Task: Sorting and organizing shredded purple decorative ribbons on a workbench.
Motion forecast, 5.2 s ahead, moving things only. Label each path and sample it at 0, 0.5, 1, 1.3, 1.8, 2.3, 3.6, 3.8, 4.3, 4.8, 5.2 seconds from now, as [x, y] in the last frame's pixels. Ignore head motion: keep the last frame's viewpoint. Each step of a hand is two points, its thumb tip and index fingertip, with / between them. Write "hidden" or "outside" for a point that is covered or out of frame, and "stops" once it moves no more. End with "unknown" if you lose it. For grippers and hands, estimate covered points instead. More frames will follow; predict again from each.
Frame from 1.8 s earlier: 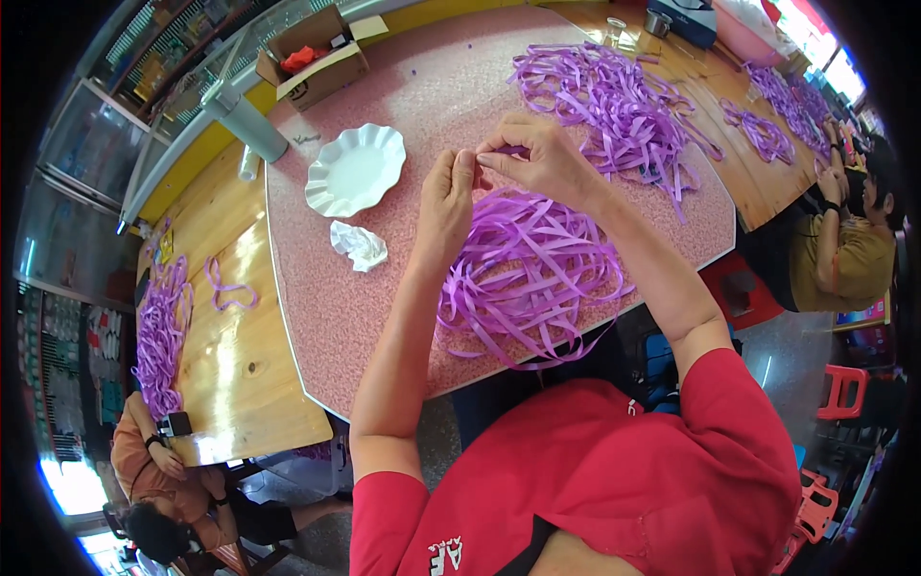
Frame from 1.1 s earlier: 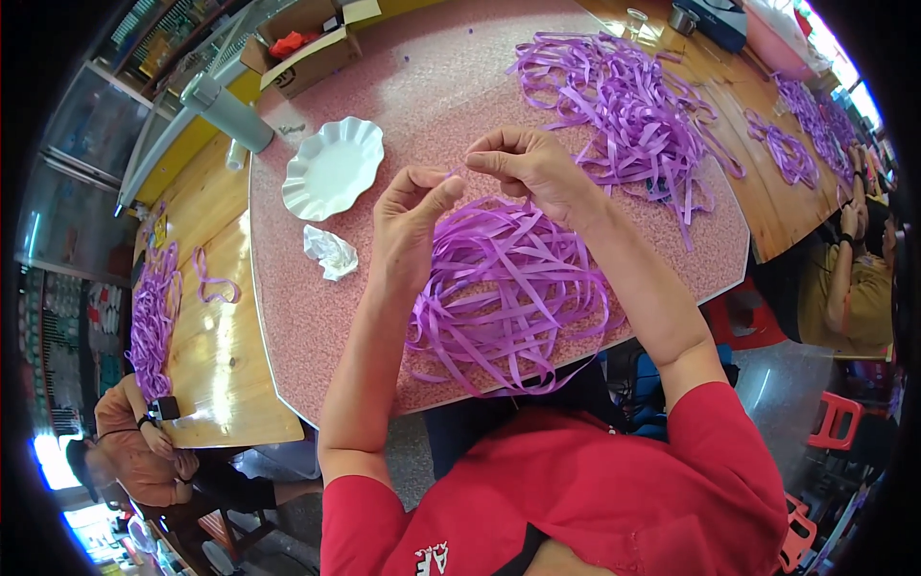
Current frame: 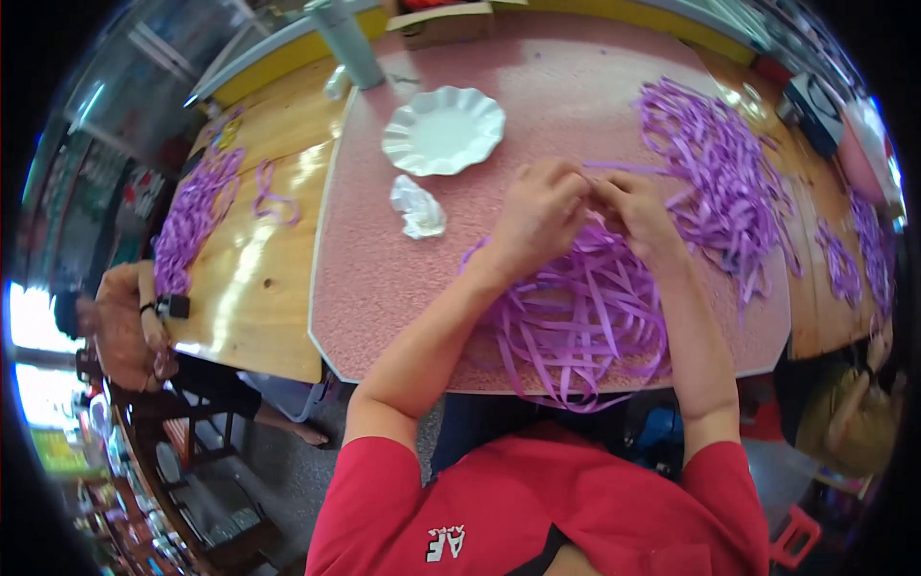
purple ribbon with small end clasps: [591, 199] [571, 175] [572, 173] [571, 175] [571, 173] [566, 188] [575, 178] stops
left hand: [581, 204]/[581, 193] [566, 173]/[569, 177] [566, 175]/[568, 173] [567, 179]/[567, 177] [558, 168]/[571, 189] [556, 167]/[565, 185] [568, 184]/[564, 178] stops
right hand: [589, 178]/[589, 193] [586, 181]/[581, 179] [583, 183]/[585, 176] [582, 183]/[583, 176] [587, 179]/[581, 174] [578, 192]/[577, 188] [589, 177]/[580, 187] [591, 174]/[583, 187] [591, 173]/[586, 190] [581, 179]/[575, 183] [586, 175]/[578, 182]

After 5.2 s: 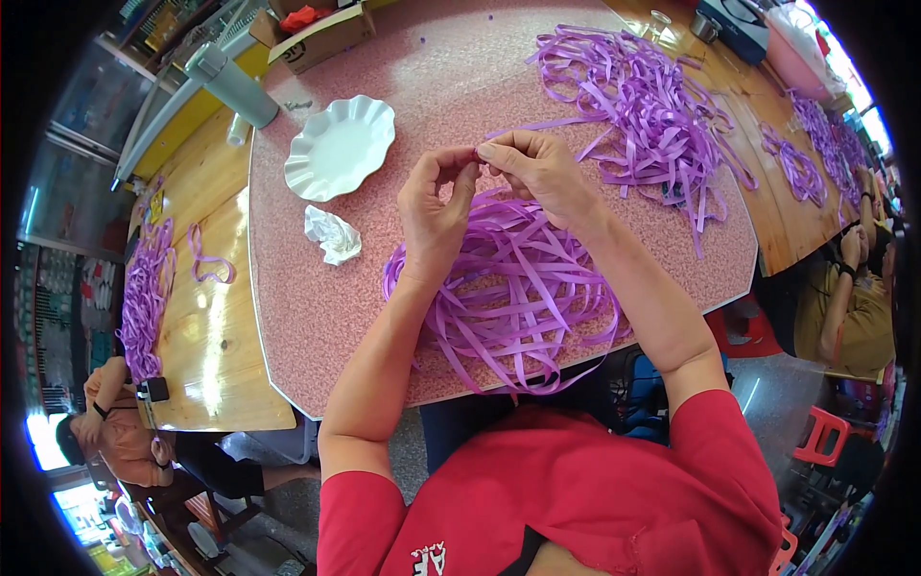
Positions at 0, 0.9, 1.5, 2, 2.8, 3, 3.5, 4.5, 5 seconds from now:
purple ribbon with small end clasps: [478, 154] [472, 152] [479, 159] [472, 160] [472, 160] [483, 157] [496, 147] [470, 148] [609, 163]
left hand: [475, 166]/[468, 155] [468, 161]/[466, 160] [473, 164]/[473, 166] [466, 161]/[471, 164] [458, 156]/[466, 155] [478, 163]/[476, 160] [433, 151]/[449, 160] [499, 178]/[489, 155] [527, 200]/[517, 194]
right hand: [487, 150]/[481, 160] [486, 160]/[485, 156] [493, 163]/[488, 156] [486, 164]/[479, 156] [489, 158]/[485, 157] [492, 157]/[489, 156] [502, 143]/[501, 144] [482, 148]/[481, 144] [780, 121]/[767, 114]

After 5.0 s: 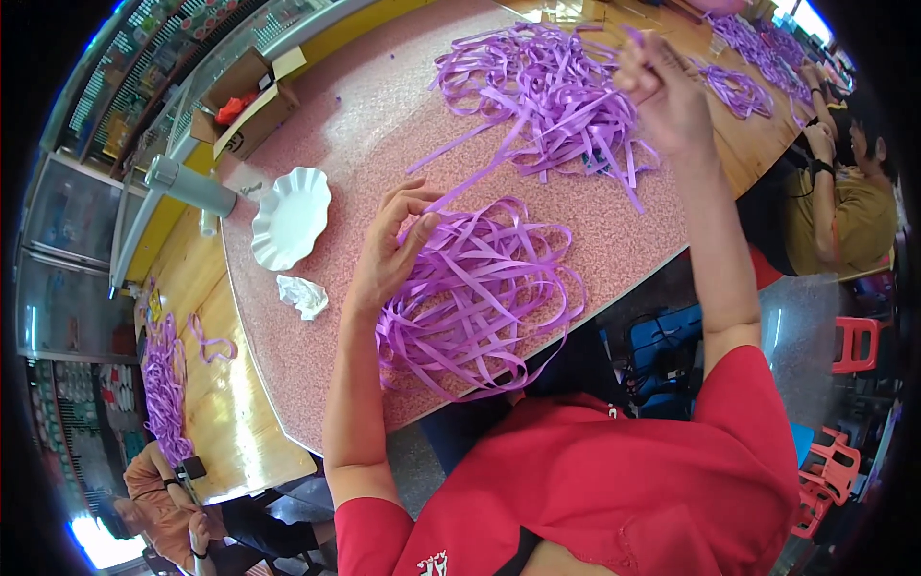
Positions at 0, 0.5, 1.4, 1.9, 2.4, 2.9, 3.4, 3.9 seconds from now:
purple ribbon with small end clasps: [497, 161] [485, 195] [402, 225] [389, 215] [391, 201] [396, 189] [401, 213] [410, 212]
left hand: [441, 220]/[435, 217] [393, 207]/[413, 209] [393, 222]/[405, 241] [383, 217]/[401, 221] [334, 229]/[306, 226] [343, 225]/[316, 224] [383, 206]/[408, 227] [402, 217]/[409, 219]
right hand: [657, 45]/[640, 44] [641, 70]/[640, 56] [417, 216]/[407, 207] [393, 213]/[376, 200] [398, 201]/[394, 196] [403, 189]/[399, 182] [415, 210]/[406, 201] [418, 208]/[407, 201]

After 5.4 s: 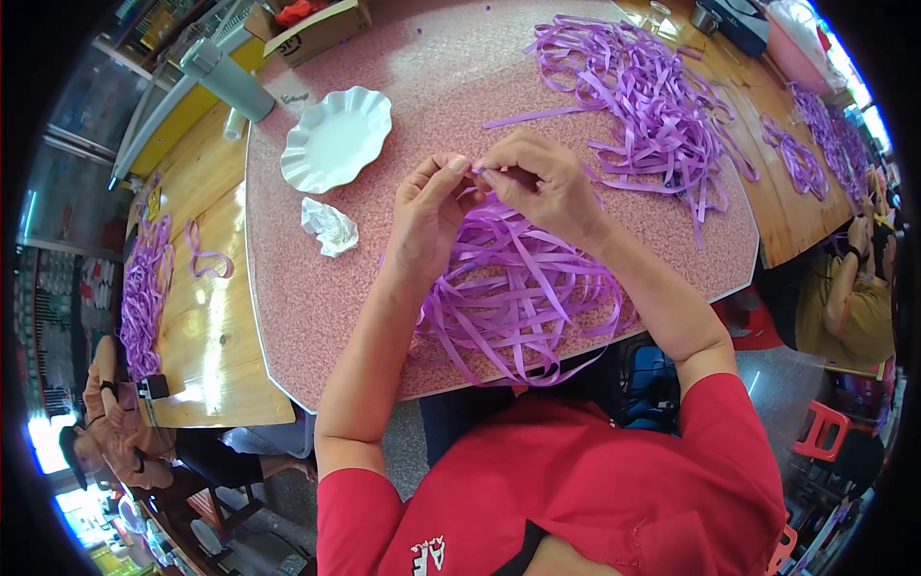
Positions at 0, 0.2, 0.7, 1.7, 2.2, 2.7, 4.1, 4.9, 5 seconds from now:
left hand: [456, 160]/[466, 164] [468, 167]/[474, 160] [482, 176]/[476, 174] [471, 175]/[461, 173] [469, 178]/[461, 170] [474, 173]/[473, 158] [482, 181]/[475, 176] [489, 175]/[481, 153] [489, 175]/[482, 155]
right hand: [492, 176]/[486, 165] [497, 168]/[492, 160] [499, 168]/[498, 161] [484, 172]/[481, 175] [491, 161]/[486, 175] [497, 153]/[489, 164] [497, 174]/[488, 168] stops

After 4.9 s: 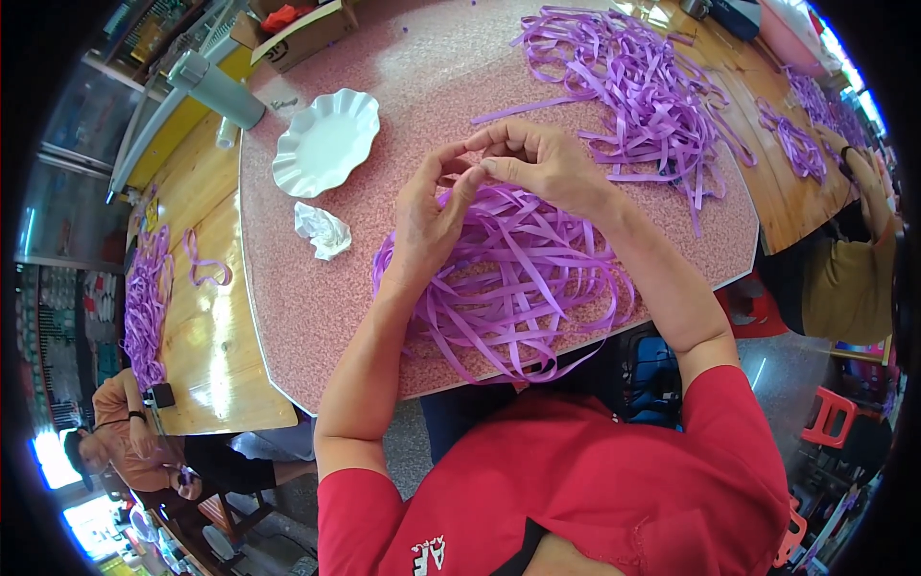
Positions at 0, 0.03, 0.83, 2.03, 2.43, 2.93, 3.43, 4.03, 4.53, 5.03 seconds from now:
purple ribbon with small end clasps: [476, 163] [473, 164] [472, 179] [513, 151] [501, 173] [524, 209] [542, 233] [521, 243] [555, 272] [569, 199]
left hand: [476, 172]/[468, 149] [476, 172]/[469, 152] [459, 194]/[450, 217] [455, 164]/[418, 116] [491, 186]/[488, 174] [523, 220]/[527, 219] [382, 283]/[387, 289] [254, 314]/[262, 320] [561, 367]/[585, 322] [465, 184]/[505, 142]
right hand: [486, 163]/[472, 149] [486, 163]/[471, 147] [481, 160]/[462, 152] [532, 163]/[531, 150] [519, 180]/[514, 168] [543, 230]/[535, 211] [666, 219]/[663, 205] [726, 203]/[724, 202] [712, 217]/[696, 188] [760, 243]/[756, 218]

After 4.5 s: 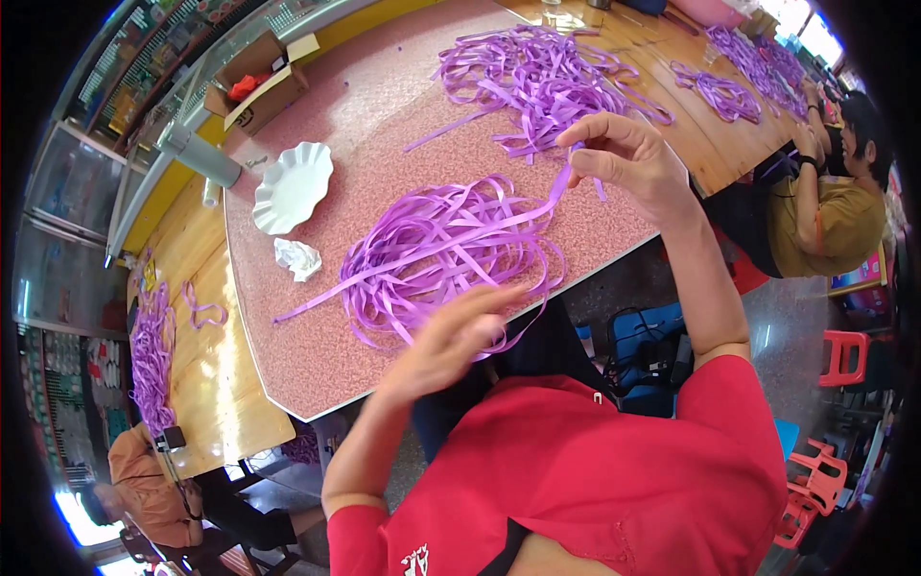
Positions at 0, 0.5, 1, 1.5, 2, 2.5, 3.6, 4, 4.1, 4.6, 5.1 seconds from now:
purple ribbon with small end clasps: [460, 238] [464, 180] [482, 227] [431, 218] [438, 207] [436, 213] [451, 225] [454, 221] [453, 216] [449, 220] [443, 285]
left hand: [489, 318]/[511, 283] [381, 188]/[410, 153] [302, 239]/[318, 215] [441, 227]/[443, 215] [434, 227]/[435, 214] [427, 229]/[426, 217] [444, 239]/[440, 233] [449, 234]/[440, 228] [450, 230]/[441, 225] [443, 233]/[437, 225] [360, 296]/[340, 277]
right hand: [580, 155]/[564, 140] [656, 170]/[647, 151] [716, 150]/[708, 134] [444, 226]/[428, 210] [442, 208]/[437, 202] [458, 211]/[443, 200] [459, 231]/[444, 222] [459, 226]/[443, 217] [458, 220]/[443, 211] [456, 222]/[446, 214] [533, 103]/[531, 96]

